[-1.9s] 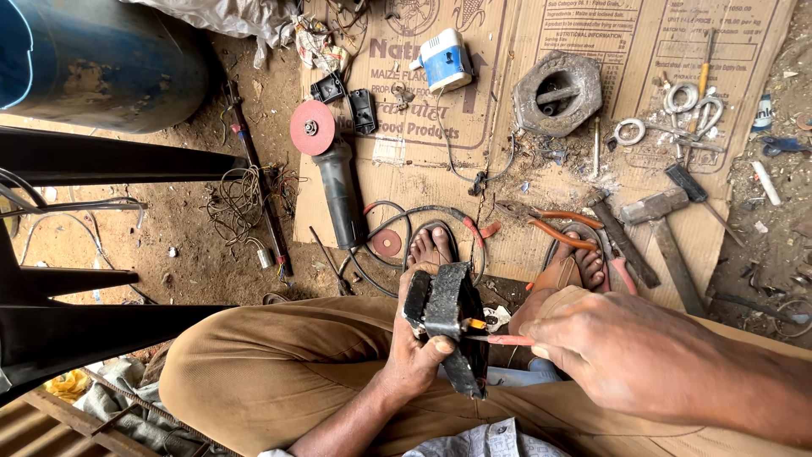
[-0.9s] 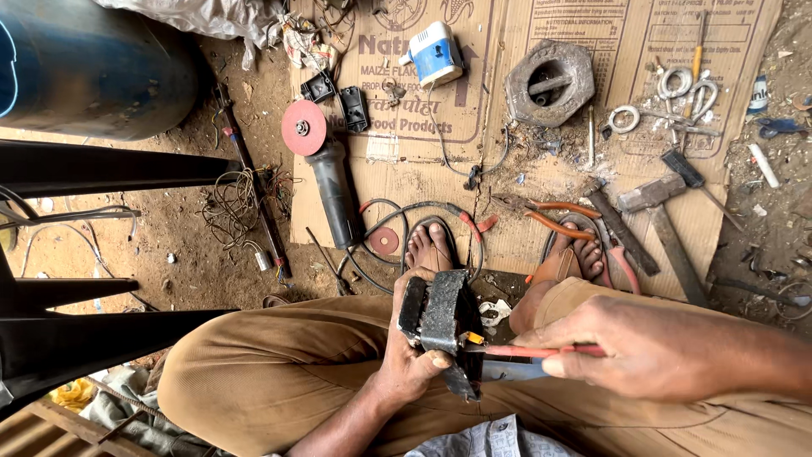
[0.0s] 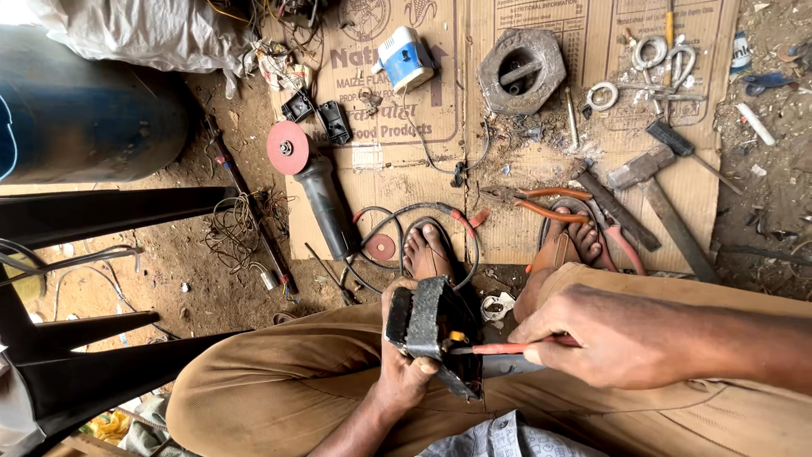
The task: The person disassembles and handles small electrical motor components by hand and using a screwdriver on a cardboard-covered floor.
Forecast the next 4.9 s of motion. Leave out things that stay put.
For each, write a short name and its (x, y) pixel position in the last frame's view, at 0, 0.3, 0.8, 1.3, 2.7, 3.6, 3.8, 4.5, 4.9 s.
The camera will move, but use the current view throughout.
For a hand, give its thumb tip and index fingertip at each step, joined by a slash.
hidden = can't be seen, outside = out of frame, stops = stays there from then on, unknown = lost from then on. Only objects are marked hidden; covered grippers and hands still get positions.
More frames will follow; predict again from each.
black metal pedal housing: (438, 333) (434, 331) (436, 330) (442, 332) (442, 329) (445, 322) (447, 323) (452, 329) (461, 347)
red-handled screwdriver: (515, 348) (491, 342) (510, 349) (498, 339) (498, 333) (497, 319) (496, 317) (592, 282) (591, 270)
left hand: (432, 365)/(416, 289) (426, 355)/(407, 290) (418, 365)/(418, 290) (426, 355)/(420, 288) (423, 354)/(421, 288) (422, 341)/(412, 286) (420, 335)/(416, 289) (427, 340)/(424, 288) (411, 326)/(438, 279)
right hand: (535, 358)/(515, 362) (558, 363)/(513, 321) (553, 371)/(506, 353) (551, 357)/(513, 317) (574, 343)/(521, 313) (548, 341)/(538, 310) (533, 340)/(528, 315) (527, 344)/(516, 315) (493, 338)/(485, 316)

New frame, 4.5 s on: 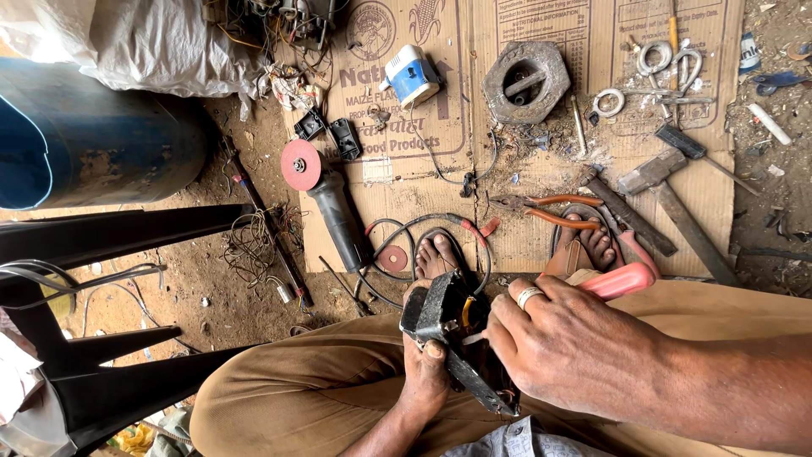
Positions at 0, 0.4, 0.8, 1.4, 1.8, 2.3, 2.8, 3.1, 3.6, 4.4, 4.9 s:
black metal pedal housing: (457, 338) (465, 355) (482, 373) (475, 387) (471, 394) (458, 404) (461, 417) (460, 420) (453, 422) stops
red-handled screwdriver: (590, 289) (588, 277) (552, 287) (525, 291) (510, 297) (622, 350) (517, 417) (511, 414) (515, 413) (521, 412) (521, 411)
small brown coil component: hidden hidden hidden hidden hidden (441, 369) (468, 397) (469, 397) hidden hidden hidden
left hand: (431, 349)/(429, 298) (414, 335)/(442, 288) (417, 328)/(458, 298) (413, 320)/(466, 315) (427, 326)/(473, 331) (401, 358)/(459, 349) (422, 387)/(449, 348) (424, 387)/(451, 349) (428, 390)/(454, 351) (424, 389)/(452, 352) (431, 388)/(453, 351)
right hand: (528, 351)/(516, 323) (494, 345)/(486, 324) (472, 365)/(457, 345) (464, 380)/(448, 354) (469, 384)/(466, 366) (658, 389)/(622, 339) (561, 450)/(534, 410) (556, 451)/(528, 406) (557, 450)/(531, 407) (561, 446)/(538, 408) outside/(548, 402)

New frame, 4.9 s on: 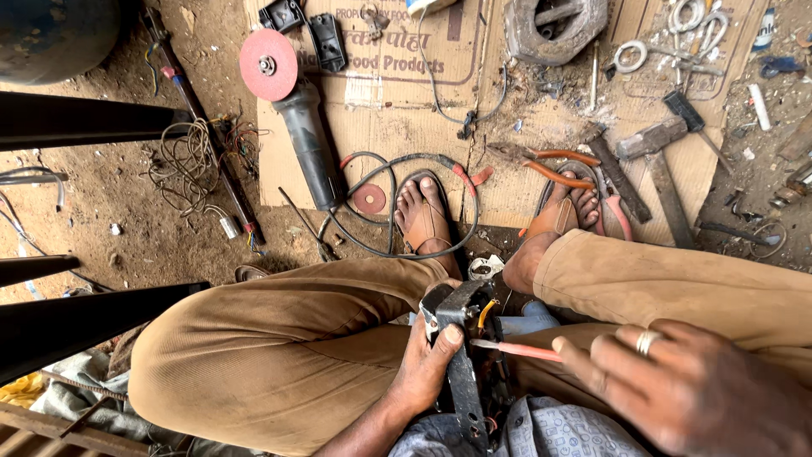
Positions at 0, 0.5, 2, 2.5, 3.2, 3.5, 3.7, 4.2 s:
black metal pedal housing: (468, 362) (468, 359) (464, 348) (473, 348) (478, 345) (475, 343) (474, 344) (479, 348)
red-handled screwdriver: (539, 353) (543, 345) (550, 339) (551, 334) (521, 356) (509, 365) (501, 372) (501, 368)
left hand: (454, 330)/(460, 295) (454, 331)/(460, 296) (448, 318)/(447, 291) (456, 318)/(456, 292) (461, 318)/(481, 286) stops
right hand: (614, 397)/(570, 343) (602, 386)/(574, 336) (585, 380)/(579, 336) (604, 367)/(587, 318) (506, 360)/(507, 342) (502, 351)/(500, 336) (497, 364)/(500, 344) (506, 364)/(501, 345)

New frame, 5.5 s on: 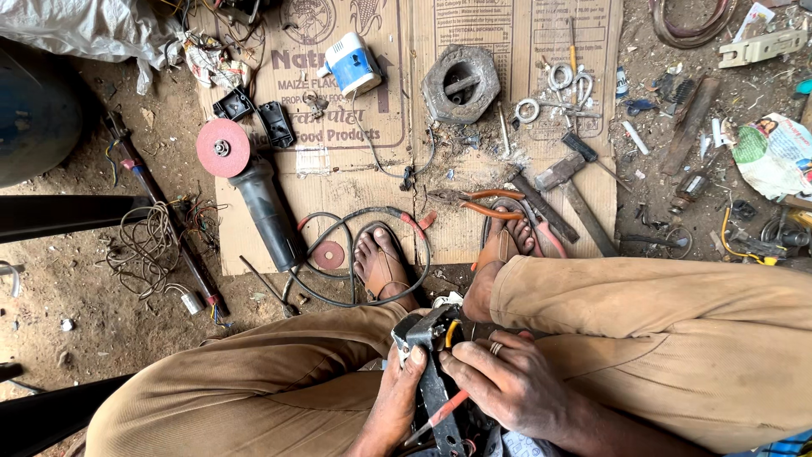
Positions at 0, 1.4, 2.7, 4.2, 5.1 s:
black metal pedal housing: (438, 378) (436, 361) (440, 397) (396, 360) (412, 375)
red-handled screwdriver: (448, 408) hidden hidden (342, 312) (462, 302)
small brown coil component: hidden hidden hidden (375, 337) (456, 339)
left hand: (417, 348)/(431, 321) (424, 351)/(431, 315) (418, 365)/(440, 336) (329, 353)/(381, 316) (353, 356)/(400, 325)
right hand: (461, 382)/(447, 357) (464, 362)/(463, 350) (468, 364)/(467, 353) (335, 344)/(306, 306) (478, 369)/(444, 319)

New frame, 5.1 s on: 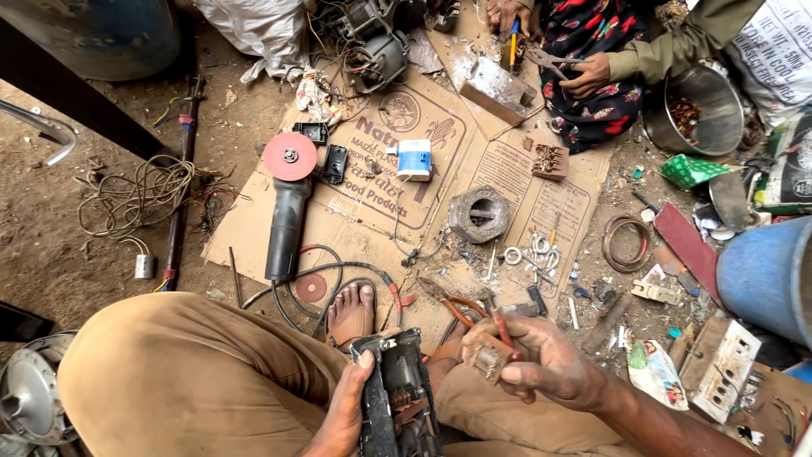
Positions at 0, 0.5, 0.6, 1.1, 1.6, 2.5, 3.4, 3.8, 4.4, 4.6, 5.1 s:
black metal pedal housing: (396, 396) (415, 395) (417, 389) (428, 380) (435, 277) (486, 116) stops
red-handled screwdriver: (504, 331) (588, 309) (588, 305) (630, 300) (674, 274) (652, 297) (655, 329) (657, 331) (783, 321) (723, 304) (637, 330)
small brown coil component: (487, 357) (582, 336) (579, 332) (619, 330) (653, 303) (629, 285) (610, 309) (597, 319) (565, 310) (578, 302) (584, 312)
left hand: (366, 352)/(404, 350) (353, 342)/(425, 328) (353, 332)/(428, 319) (359, 309)/(433, 294) (398, 235)/(429, 247) (531, 177)/(531, 176) (610, 324)/(621, 277) (610, 328)/(613, 299) (578, 315)/(587, 290) (574, 300)/(589, 277) (583, 326)/(592, 289)
right hand: (510, 374)/(471, 345) (598, 344)/(564, 317) (600, 341)/(564, 317) (638, 341)/(604, 309) (680, 310)/(641, 278) (633, 301)/(618, 275) (628, 327)/(642, 316) (630, 318)/(638, 318) (789, 304)/(770, 307) (698, 295)/(712, 299) (594, 321)/(598, 303)

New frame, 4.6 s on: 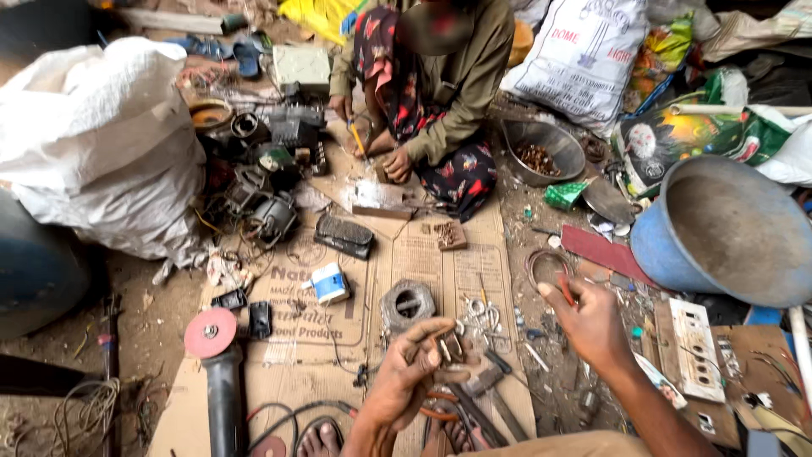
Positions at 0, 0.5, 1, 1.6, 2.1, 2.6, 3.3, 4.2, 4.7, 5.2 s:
red-handled screwdriver: (566, 289) (495, 346) (512, 315) (503, 351) (483, 354) (574, 282) (454, 352) (440, 354) (433, 350) (500, 349)
small brown coil component: (448, 348) (456, 354) (458, 347) (433, 337) (443, 346) (416, 341) (393, 334) (397, 339) (395, 332) (431, 345)
left hand: (438, 348)/(451, 322) (457, 366)/(459, 330) (456, 368)/(458, 332) (426, 350)/(431, 313) (444, 363)/(443, 327) (402, 350)/(415, 316) (395, 354)/(384, 316) (408, 353)/(388, 325) (405, 342)/(385, 315) (406, 336)/(443, 323)
right hand: (546, 292)/(559, 289) (465, 357)/(459, 341) (500, 320)/(496, 331) (472, 348)/(468, 323) (465, 352)/(462, 338) (554, 273)/(567, 285) (487, 379)/(453, 341) (462, 385)/(434, 340) (445, 371)/(428, 335) (466, 357)/(470, 317)

